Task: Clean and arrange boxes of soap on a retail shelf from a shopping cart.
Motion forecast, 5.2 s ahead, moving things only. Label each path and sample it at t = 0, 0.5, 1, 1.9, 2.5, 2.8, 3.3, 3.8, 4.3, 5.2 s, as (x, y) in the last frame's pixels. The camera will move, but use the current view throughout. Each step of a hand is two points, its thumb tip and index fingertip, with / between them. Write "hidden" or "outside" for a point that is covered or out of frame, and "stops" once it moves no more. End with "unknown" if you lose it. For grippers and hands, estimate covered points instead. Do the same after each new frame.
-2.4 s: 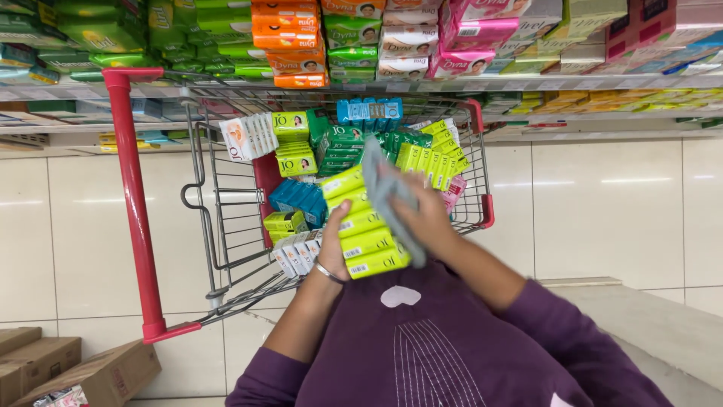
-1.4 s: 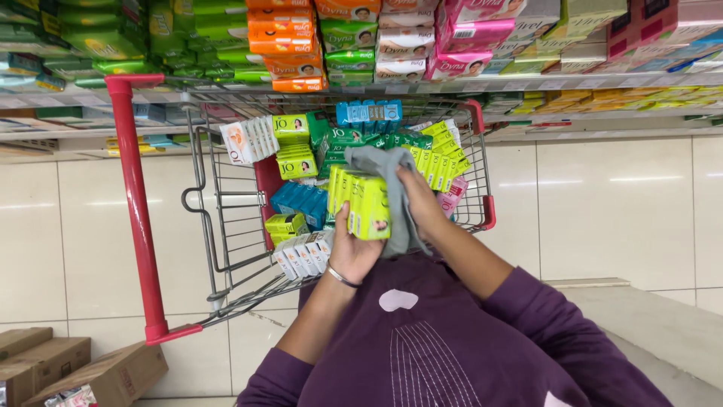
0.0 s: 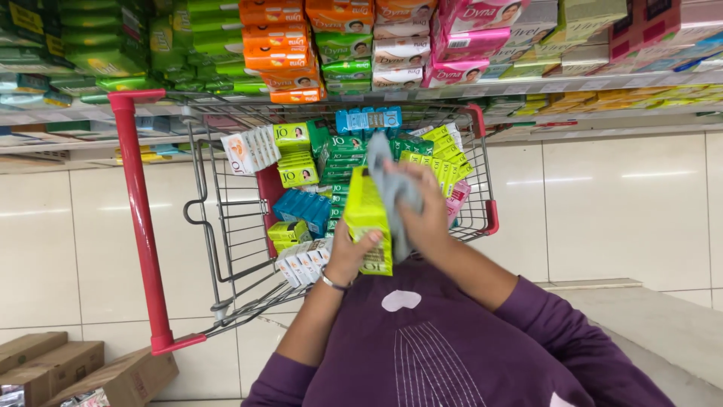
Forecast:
lime-yellow JO soap multipack: (368, 220) (366, 234) (331, 200) (315, 205) (374, 221) (381, 222) (383, 202) (440, 96) outside outside
grey cleaning cloth: (393, 190) (393, 191) (383, 225) (353, 193) (401, 184) stops
left hand: (374, 227)/(369, 198) (327, 216)/(370, 198) (310, 187)/(336, 175) (320, 198)/(342, 184) (354, 201)/(375, 199) (356, 201)/(375, 203) (385, 214)/(353, 183) (427, 154)/(395, 69) (487, 88)/outside (471, 13)/outside
right hand: (397, 195)/(394, 165) (386, 175)/(371, 157) (380, 216)/(372, 190) (353, 226)/(337, 196) (383, 234)/(371, 204) (388, 241)/(378, 209) (391, 228)/(385, 191) (432, 160)/(454, 98) (493, 81)/outside (481, 15)/outside

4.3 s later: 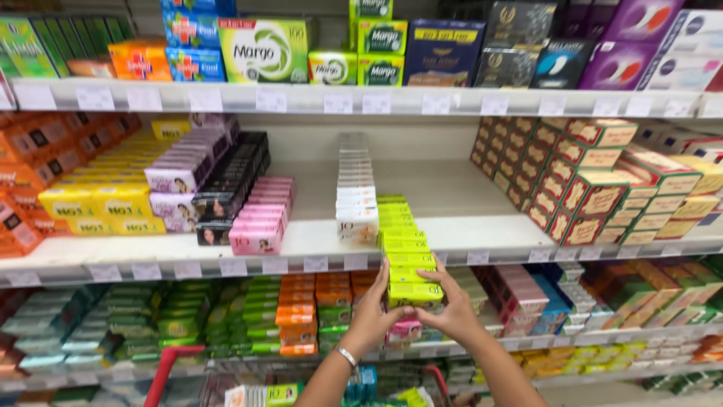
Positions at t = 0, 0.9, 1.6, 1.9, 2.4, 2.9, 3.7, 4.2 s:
lime-yellow JO soap multipack: (410, 269) (403, 250) (396, 216) (397, 213) (404, 208) hidden hidden hidden
grey cleaning cloth: (384, 390) (384, 390) (384, 390) (384, 390) (384, 390) (384, 390) outside outside
left hand: (413, 313)/(386, 258) (402, 284)/(387, 245) (390, 252)/(397, 231) (392, 250)/(396, 227) (392, 278)/(392, 256) (355, 391)/(351, 375) outside outside
right hand: (417, 311)/(420, 272) (407, 284)/(411, 250) (402, 248)/(406, 219) (401, 244)/(406, 216) (400, 266)/(398, 247) (359, 381)/(352, 362) outside/(394, 397) outside

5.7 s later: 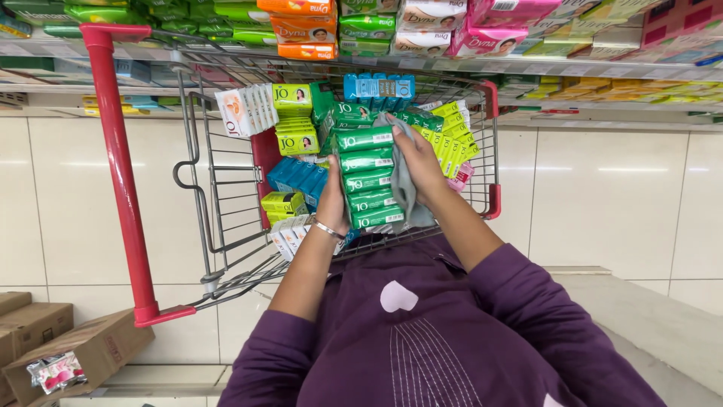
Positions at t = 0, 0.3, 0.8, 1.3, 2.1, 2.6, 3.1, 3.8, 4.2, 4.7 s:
grey cleaning cloth: (404, 175) (387, 207) (380, 202) (368, 161) (375, 201) (397, 201) (399, 194) (398, 154) (406, 115) (406, 115)
dark green JO soap multipack: (368, 177) (340, 175) (338, 185) (353, 206) (331, 187) (356, 196) (370, 188) (381, 191) (381, 185) (399, 166)
left hand: (329, 158)/(363, 155) (303, 151)/(340, 146) (301, 159)/(337, 156) (314, 165)/(358, 157) (290, 161)/(333, 148) (354, 208)/(348, 172) (389, 231)/(367, 169) (407, 208)/(358, 179) (399, 194)/(352, 174) (409, 206)/(370, 156)
right hand: (397, 130)/(385, 118) (371, 195)/(369, 170) (363, 200)/(356, 177) (356, 167)/(354, 143) (363, 221)/(349, 201) (388, 177)/(382, 160) (394, 240)/(373, 220) (424, 179)/(417, 159) (385, 216)/(390, 173) (402, 197)/(409, 156)

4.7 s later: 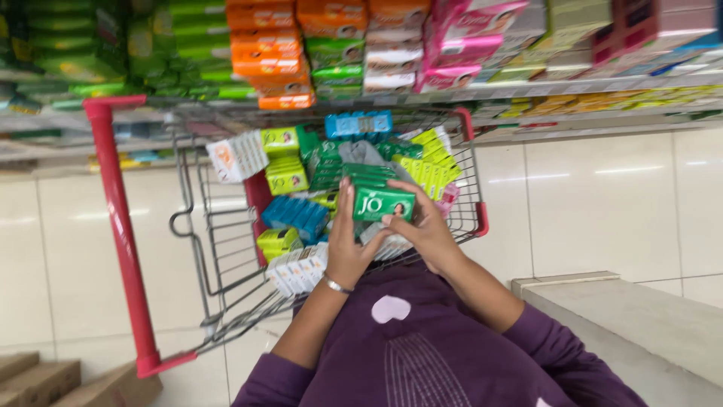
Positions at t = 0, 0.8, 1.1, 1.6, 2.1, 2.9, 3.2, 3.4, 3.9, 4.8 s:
left hand: (393, 231)/(349, 188) (370, 214)/(346, 182) stops

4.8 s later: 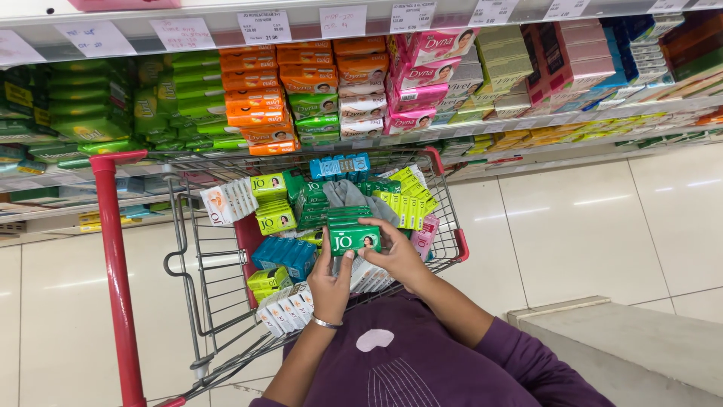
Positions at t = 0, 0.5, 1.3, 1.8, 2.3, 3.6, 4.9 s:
grey cleaning cloth: (348, 197) (348, 197) (348, 197) (348, 197) (348, 197) (348, 197) (352, 213)
dark green JO soap multipack: (352, 232) (351, 231) (361, 218) (412, 164) (556, 0) outside hidden
left hand: (350, 253)/(326, 228) (349, 253)/(325, 227) (358, 245)/(337, 218) (404, 208)/(388, 180) (523, 83)/(525, 42) (431, 100)/(452, 50) (351, 212)/(341, 213)
right hand: (360, 254)/(359, 222) (359, 254)/(357, 223) (371, 243)/(370, 214) (421, 206)/(427, 173) (522, 88)/(568, 33) (493, 61)/(511, 24) (372, 211)/(373, 191)

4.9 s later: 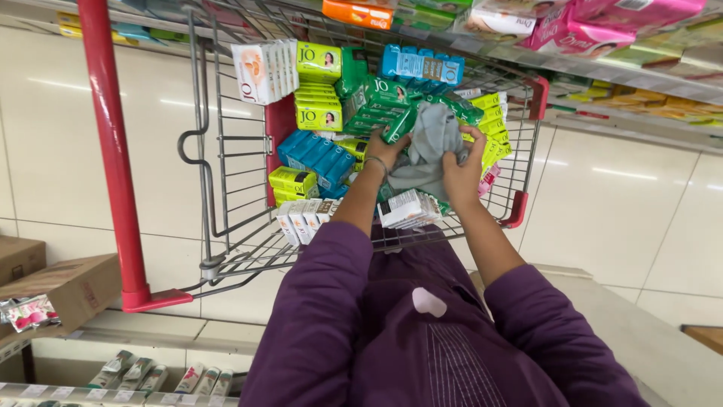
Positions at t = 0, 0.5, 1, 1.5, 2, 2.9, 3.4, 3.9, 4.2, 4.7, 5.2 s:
grey cleaning cloth: (427, 149) (431, 162) (424, 180) (402, 205) (417, 215) (411, 216) (440, 198) (456, 217) (453, 205) (418, 221) (427, 206)
dark green JO soap multipack: (396, 124) (400, 144) (397, 180) (376, 174) (384, 213) (379, 189) (401, 193) (421, 190) (414, 215) (373, 188) (388, 204)
left hand: (410, 139)/(393, 133) (409, 162)/(383, 139) (404, 193)/(384, 154) (359, 140)/(351, 116) (371, 171)/(393, 176) (346, 156)/(397, 154) (399, 205)/(404, 173) (428, 230)/(416, 166) (391, 207)/(423, 169) (352, 162)/(387, 160) (366, 173)/(397, 177)
right hand: (449, 154)/(462, 129) (433, 155)/(457, 124) (418, 158)/(428, 143) (401, 205)/(404, 179) (413, 192)/(422, 175) (427, 205)/(415, 185) (451, 186)/(452, 160) (436, 258)/(422, 239) (445, 188)/(455, 146) (412, 228)/(414, 194) (433, 197)/(430, 174)

